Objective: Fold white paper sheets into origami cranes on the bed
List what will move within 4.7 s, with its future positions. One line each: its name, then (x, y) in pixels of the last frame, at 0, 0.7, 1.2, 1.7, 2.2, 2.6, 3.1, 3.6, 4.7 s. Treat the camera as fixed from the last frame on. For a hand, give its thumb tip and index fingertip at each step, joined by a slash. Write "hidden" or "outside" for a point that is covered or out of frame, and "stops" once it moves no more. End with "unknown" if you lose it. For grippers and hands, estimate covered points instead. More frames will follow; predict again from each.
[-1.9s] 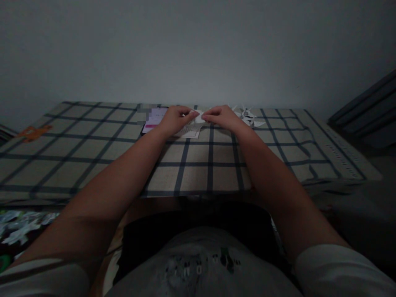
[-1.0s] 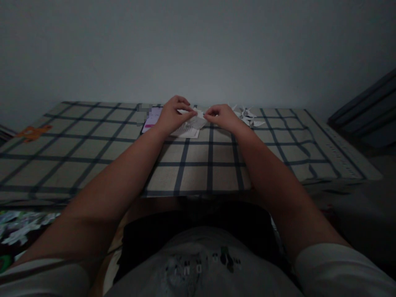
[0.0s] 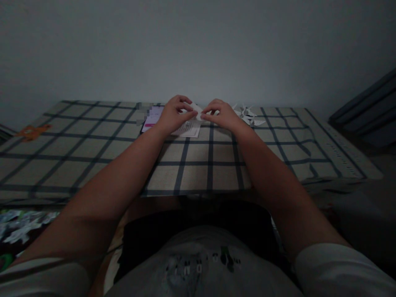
left hand: (195, 114)/(192, 113) (195, 111)/(193, 111) (196, 119)/(193, 118) (198, 123)/(194, 120) (198, 124)/(194, 122) (197, 125)/(196, 121) (196, 126)/(195, 122) (197, 125)/(195, 119) (196, 107)/(195, 116)
right hand: (201, 117)/(201, 115) (202, 117)/(203, 120) (202, 118)/(203, 122) (202, 119)/(201, 122) (199, 119)/(199, 122) (199, 120)/(198, 123) (197, 122)/(196, 124) (199, 119)/(198, 121) (202, 118)/(201, 118)

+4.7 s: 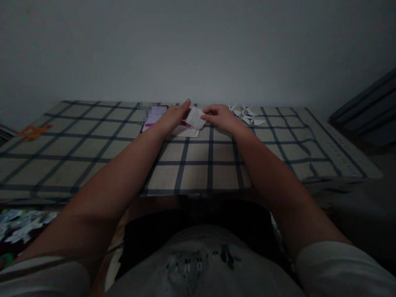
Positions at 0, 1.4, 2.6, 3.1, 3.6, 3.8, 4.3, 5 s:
left hand: (195, 107)/(195, 116) (197, 119)/(196, 115) (196, 116)/(194, 115) (193, 111)/(191, 115) (193, 113)/(193, 116) (194, 113)/(194, 117) (196, 103)/(195, 115) (198, 109)/(196, 115)
right hand: (201, 118)/(201, 117) (202, 106)/(205, 115) (199, 118)/(202, 122) (198, 122)/(199, 123) (199, 121)/(196, 107) (198, 122)/(195, 114) (198, 113)/(202, 122) (199, 112)/(201, 120)

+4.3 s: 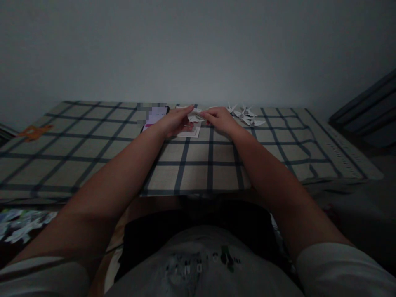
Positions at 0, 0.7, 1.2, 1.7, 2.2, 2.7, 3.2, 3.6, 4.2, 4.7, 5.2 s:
left hand: (196, 104)/(196, 115) (199, 109)/(197, 116) (201, 116)/(198, 118) (199, 117)/(198, 117) (198, 121)/(198, 117) (199, 119)/(199, 116) (200, 120)/(199, 120) (200, 123)/(200, 112) (199, 120)/(200, 118) (197, 116)/(198, 114) (197, 116)/(198, 115)
right hand: (199, 114)/(202, 123) (200, 113)/(201, 120) (198, 115)/(199, 121) (200, 113)/(202, 122) (199, 114)/(198, 117) (198, 121)/(193, 111) (201, 120)/(191, 116) (199, 113)/(196, 115) stops

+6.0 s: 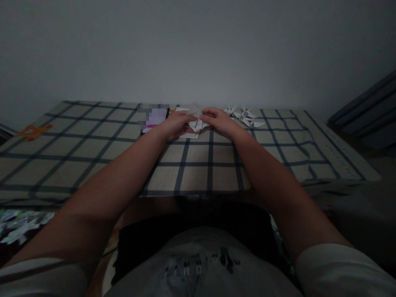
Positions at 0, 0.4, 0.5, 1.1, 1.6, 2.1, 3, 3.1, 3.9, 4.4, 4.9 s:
left hand: (198, 120)/(200, 117) (200, 123)/(202, 115) (200, 122)/(202, 114) (200, 124)/(202, 110) (201, 124)/(202, 114) (198, 122)/(198, 107) (197, 118)/(193, 102) (197, 118)/(193, 102) (197, 116)/(193, 101) (197, 117)/(192, 100) (198, 112)/(189, 99)
right hand: (198, 118)/(198, 117) (198, 117)/(198, 117) (198, 117)/(199, 117) (198, 117)/(199, 116) (198, 117)/(198, 116) (199, 116)/(198, 110) (197, 116)/(202, 124) (197, 117)/(202, 124) (197, 119)/(202, 125) stops

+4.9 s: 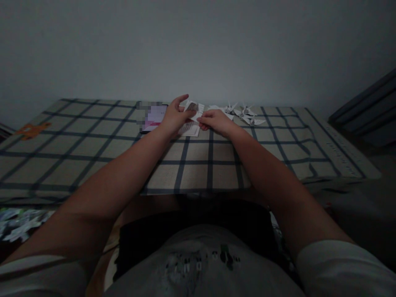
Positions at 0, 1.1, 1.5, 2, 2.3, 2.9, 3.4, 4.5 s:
white folded origami paper: (194, 112) (199, 119) (200, 121) stops
left hand: (198, 109)/(188, 96) (201, 125)/(203, 109) (200, 116)/(201, 111) (200, 113)/(197, 112) (199, 113)/(196, 113) (198, 112)/(195, 114) (198, 110)/(195, 112) (199, 108)/(195, 110)
right hand: (197, 119)/(200, 124) (199, 117)/(199, 115) (200, 115)/(201, 117) (197, 118)/(198, 118) (198, 116)/(200, 118) (197, 116)/(201, 119) (197, 117)/(201, 120) (199, 113)/(201, 116)

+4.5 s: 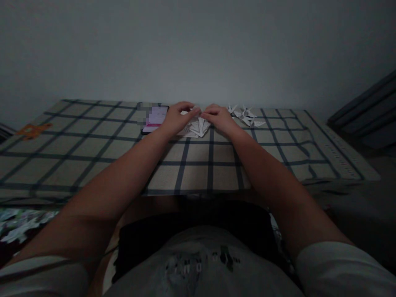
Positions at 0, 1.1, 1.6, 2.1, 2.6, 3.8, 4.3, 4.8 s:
white folded origami paper: (199, 124) (198, 121) (199, 120) (202, 115) (202, 115) (199, 118) (200, 122) (200, 124)
left hand: (199, 109)/(196, 112) (200, 114)/(197, 114) (201, 113)/(199, 113) (194, 104)/(197, 109) (200, 109)/(200, 112) (200, 112)/(197, 115) (202, 115)/(198, 119) (201, 119)/(197, 121)
right hand: (200, 115)/(201, 118) (200, 114)/(200, 114) (201, 113)/(203, 114) (202, 106)/(205, 111) (203, 105)/(206, 111) (199, 110)/(203, 115) stops

